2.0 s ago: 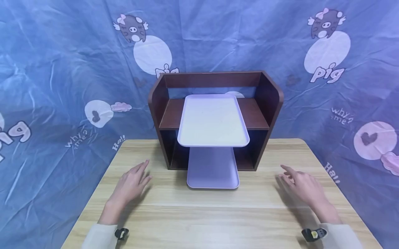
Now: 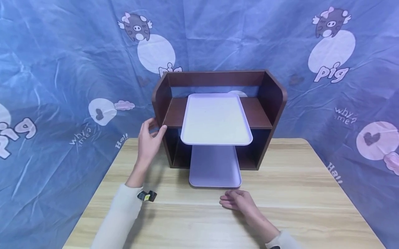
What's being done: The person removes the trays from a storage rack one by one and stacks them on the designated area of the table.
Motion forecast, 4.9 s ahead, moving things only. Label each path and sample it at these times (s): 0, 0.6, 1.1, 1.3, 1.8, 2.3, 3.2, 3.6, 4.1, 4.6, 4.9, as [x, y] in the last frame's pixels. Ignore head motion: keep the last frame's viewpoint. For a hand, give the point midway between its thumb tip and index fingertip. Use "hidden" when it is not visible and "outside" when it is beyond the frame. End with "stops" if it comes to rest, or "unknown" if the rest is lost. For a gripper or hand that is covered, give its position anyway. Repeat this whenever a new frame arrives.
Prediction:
lavender plastic tray: [214, 161] [214, 161] [217, 160] [218, 159] [221, 161] [221, 159] [222, 162] [222, 164] [223, 167] [224, 173] [223, 176]
right hand: [231, 195] [228, 189] [231, 184] [232, 182] [237, 182] [240, 181] [252, 177] [256, 174] [263, 174] [267, 174] [268, 175]

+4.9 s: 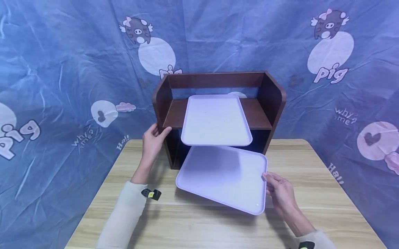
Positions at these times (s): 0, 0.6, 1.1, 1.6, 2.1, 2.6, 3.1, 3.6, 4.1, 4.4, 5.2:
lavender plastic tray: [223, 176] [224, 184] [221, 193] [219, 201] [218, 205] stops
right hand: [268, 176] [270, 180] [265, 187] [262, 193] [260, 196] [258, 195] [259, 197] [259, 197] [261, 196] [256, 189] [241, 167]

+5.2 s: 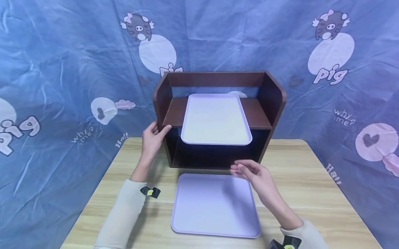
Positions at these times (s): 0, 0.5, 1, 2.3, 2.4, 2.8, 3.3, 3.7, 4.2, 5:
lavender tray with pale center: [215, 118] [215, 118] [215, 118] [224, 120] [224, 120] [225, 120] [226, 118] [227, 120] [225, 126] [225, 142]
right hand: [241, 166] [233, 152] [229, 144] [241, 139] [243, 139] [250, 138] [257, 134] [267, 134] [276, 136] [285, 141]

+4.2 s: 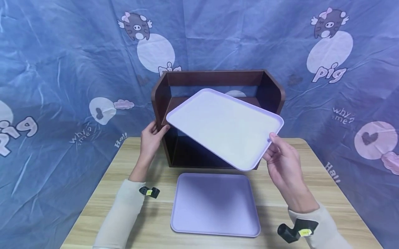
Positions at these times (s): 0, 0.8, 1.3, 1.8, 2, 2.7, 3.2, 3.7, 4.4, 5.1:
lavender tray with pale center: [224, 126] [224, 140] [223, 155] [223, 168] [222, 173] [221, 185] [221, 192] [218, 199] [217, 203] [216, 203]
right hand: [275, 136] [284, 141] [282, 149] [281, 160] [279, 164] [273, 177] [270, 184] [264, 190] [258, 193] [257, 193]

